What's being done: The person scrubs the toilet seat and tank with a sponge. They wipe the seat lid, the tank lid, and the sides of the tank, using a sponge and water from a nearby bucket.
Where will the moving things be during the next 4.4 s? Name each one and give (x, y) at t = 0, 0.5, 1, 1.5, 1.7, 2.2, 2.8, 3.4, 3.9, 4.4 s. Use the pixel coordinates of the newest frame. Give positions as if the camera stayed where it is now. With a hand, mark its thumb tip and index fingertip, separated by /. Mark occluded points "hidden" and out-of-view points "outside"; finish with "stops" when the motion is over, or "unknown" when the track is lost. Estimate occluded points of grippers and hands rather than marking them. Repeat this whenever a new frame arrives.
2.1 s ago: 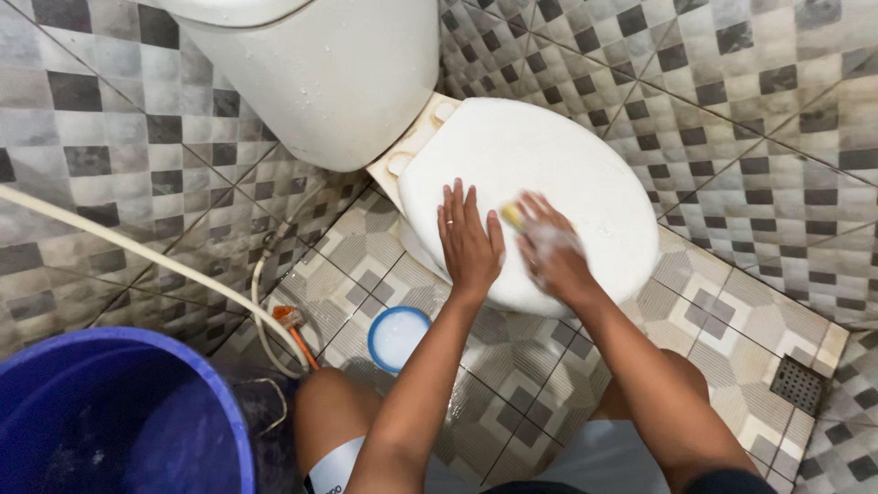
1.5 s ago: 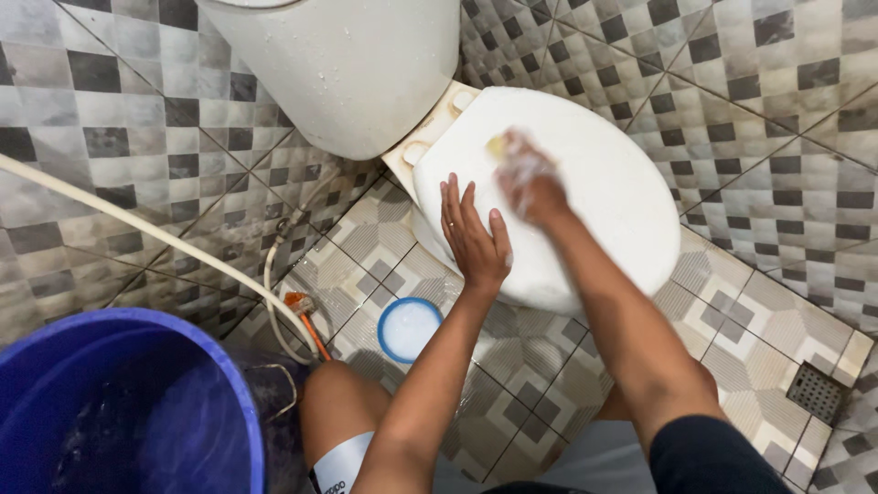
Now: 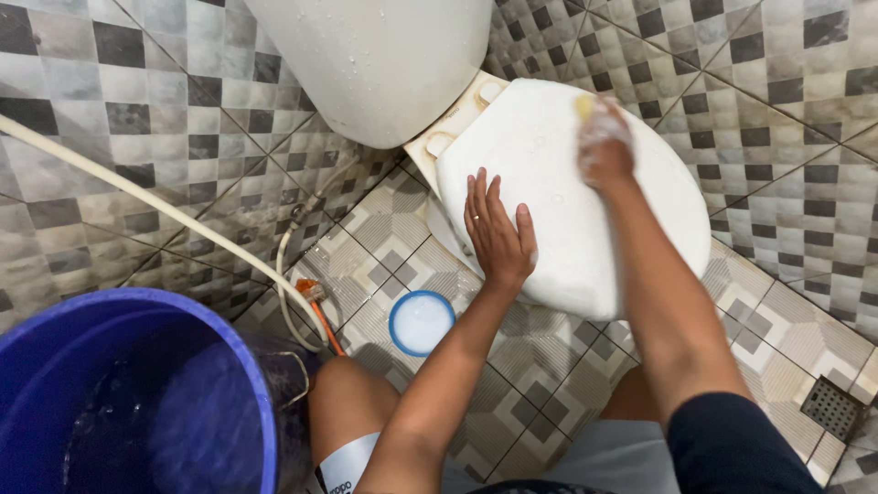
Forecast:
yellow soapy sponge: (589, 108) (604, 178) (505, 148) (643, 198) (596, 136) (624, 229) (538, 189) (550, 89) (506, 166) (507, 91)
left hand: (524, 205)/(496, 177) (528, 205)/(497, 178) (527, 206)/(491, 178) (539, 210)/(506, 182) (530, 208)/(502, 181) (548, 216)/(513, 182) (537, 213)/(510, 184) (518, 209)/(487, 178) stops
right hand: (581, 143)/(575, 126) (612, 187)/(605, 168) (514, 175)/(514, 143) (641, 215)/(646, 187) (594, 159)/(598, 137) (635, 243)/(629, 218) (543, 213)/(543, 182) (549, 111)/(553, 82) (525, 171)/(511, 153) (512, 104)/(510, 95)

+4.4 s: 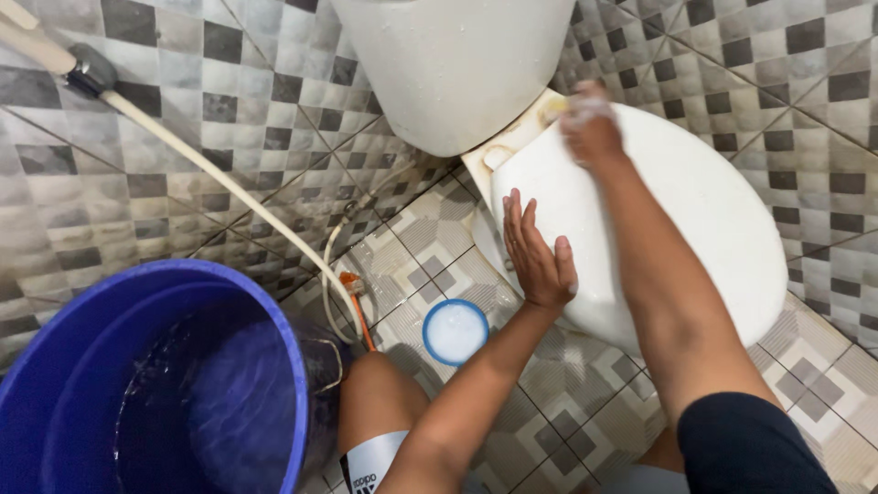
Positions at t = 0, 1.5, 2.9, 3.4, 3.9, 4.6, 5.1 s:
yellow soapy sponge: (561, 108) (480, 148) (559, 107) (525, 120) (532, 115) (543, 108) (535, 125)
left hand: (563, 236)/(530, 199) (542, 240)/(513, 206) (551, 225)/(522, 199) (559, 224)/(519, 193) (550, 207)/(508, 177) (548, 197)/(508, 172) (549, 197)/(511, 172)
right hand: (565, 122)/(565, 113) (486, 152)/(494, 145) (555, 103)/(556, 92) (530, 119)/(532, 108) (500, 146)/(501, 135) (549, 101)/(551, 92) (540, 116)/(539, 110)

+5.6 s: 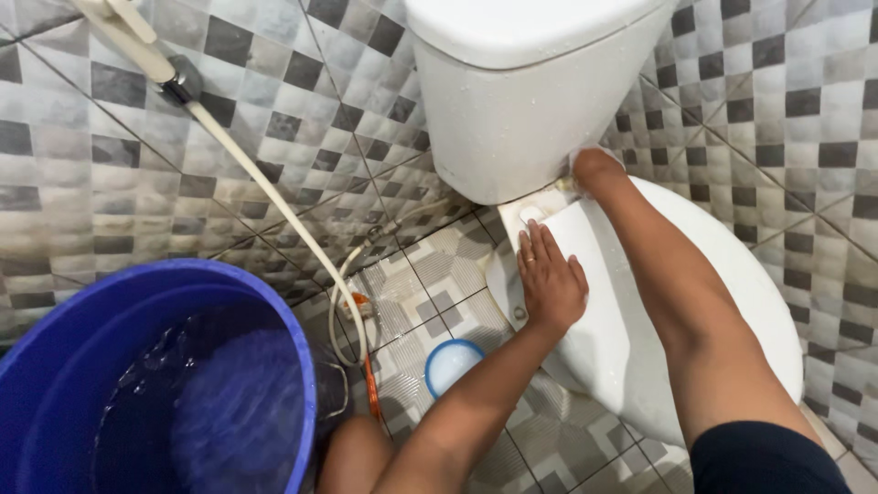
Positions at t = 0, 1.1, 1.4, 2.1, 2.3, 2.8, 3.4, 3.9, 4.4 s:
yellow soapy sponge: (568, 182) (572, 174) (557, 179) (515, 200) (488, 218) (610, 163) (587, 190) (528, 210) (661, 169)
left hand: (572, 256)/(540, 226) (572, 254)/(537, 223) (566, 253)/(526, 225) (555, 251)/(503, 240) (556, 253)/(502, 237) (558, 245)/(513, 228) (543, 244)/(513, 226) (546, 239)/(517, 226) (553, 241)/(521, 222)
right hand: (571, 171)/(569, 166) (589, 169)/(584, 166) (569, 177)/(564, 172) (530, 203)/(522, 197) (501, 213)/(502, 214) (601, 169)/(602, 163) (582, 208)/(584, 186) (529, 211)/(539, 198) (656, 176)/(668, 169)

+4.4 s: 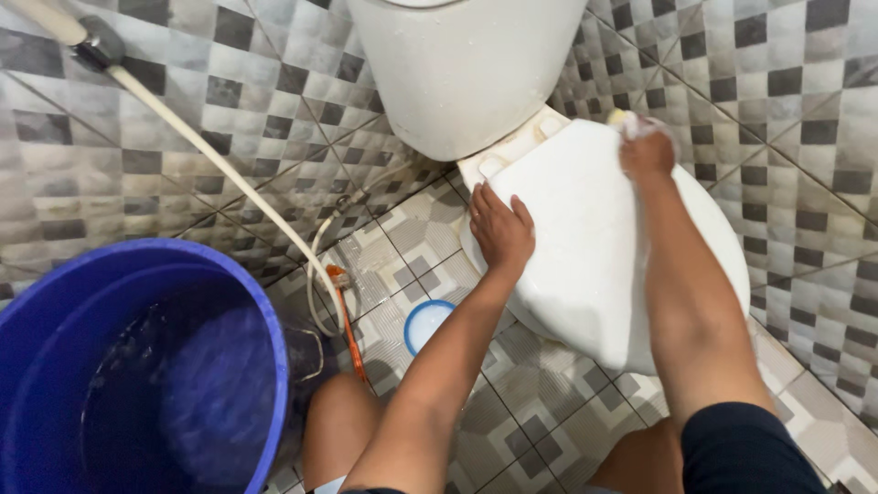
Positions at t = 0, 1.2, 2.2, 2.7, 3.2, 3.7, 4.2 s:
yellow soapy sponge: (623, 122) (612, 153) (667, 205) (674, 237) (585, 333) (552, 291) (637, 357)
left hand: (517, 199)/(485, 184) (549, 219)/(534, 186) (542, 220)/(529, 188) (521, 205)/(511, 182) (532, 210)/(530, 178) (529, 209)/(532, 179) (564, 244)/(533, 207)
right hand: (618, 129)/(630, 122) (615, 174)/(630, 151) (663, 227)/(676, 217) (658, 258)/(678, 241) (569, 331)/(570, 326) (508, 305)/(518, 284) (628, 361)/(627, 357)

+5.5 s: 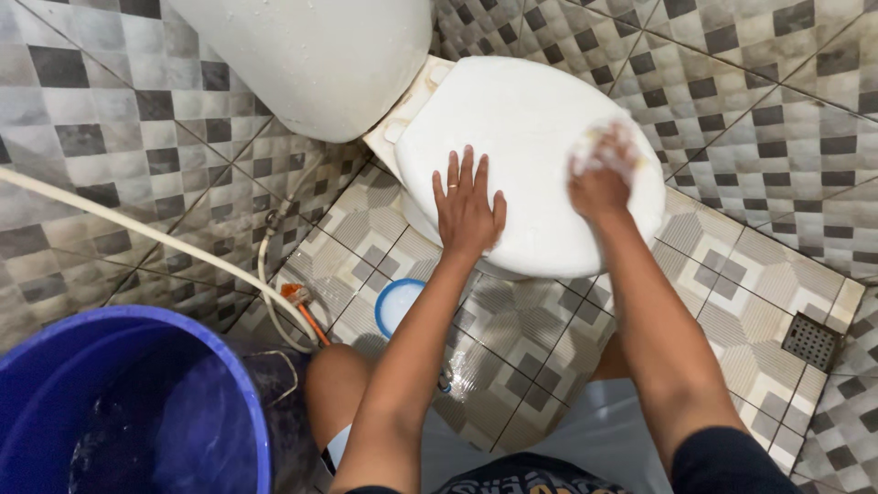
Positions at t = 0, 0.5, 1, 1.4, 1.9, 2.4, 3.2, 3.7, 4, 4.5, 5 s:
yellow soapy sponge: (599, 144) (599, 190) (541, 214) (542, 158) (622, 185) (565, 222) (555, 179) (439, 233) (404, 153) (575, 144) (520, 137)
left hand: (499, 195)/(481, 158) (503, 202)/(485, 162) (512, 202)/(504, 160) (501, 201)/(506, 172) (490, 198)/(482, 165) (493, 196)/(485, 159) (438, 187)/(414, 166) (380, 216)/(375, 194) (381, 218)/(380, 194) (467, 187)/(442, 159) (493, 166)/(475, 133)
right hand: (566, 159)/(595, 131) (583, 200)/(597, 176) (537, 220)/(545, 200) (541, 175)/(553, 155) (617, 199)/(629, 183) (573, 235)/(583, 215) (547, 193)/(575, 163) (430, 231)/(432, 215) (394, 172)/(402, 149) (567, 147)/(593, 126) (526, 153)/(529, 125)

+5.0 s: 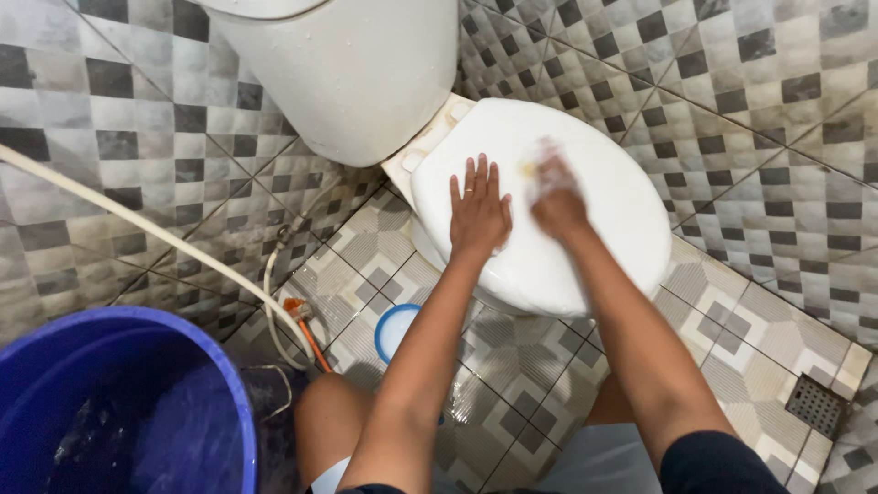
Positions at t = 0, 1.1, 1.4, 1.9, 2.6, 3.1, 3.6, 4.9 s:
yellow soapy sponge: (534, 170) (592, 174) (502, 130) (603, 165) (615, 188) (537, 252) (509, 176) (622, 179)
left hand: (507, 196)/(492, 163) (477, 181)/(466, 166) (465, 181)/(451, 162) (482, 186)/(463, 165) (506, 196)/(483, 167) (490, 188)/(474, 168) (480, 182)/(469, 164) (512, 198)/(485, 163)
right hand: (538, 186)/(543, 159) (588, 191)/(586, 172) (510, 164)/(504, 153) (597, 183)/(595, 171) (607, 202)/(606, 191) (545, 262)/(531, 243) (520, 198)/(518, 174) (613, 203)/(615, 194)

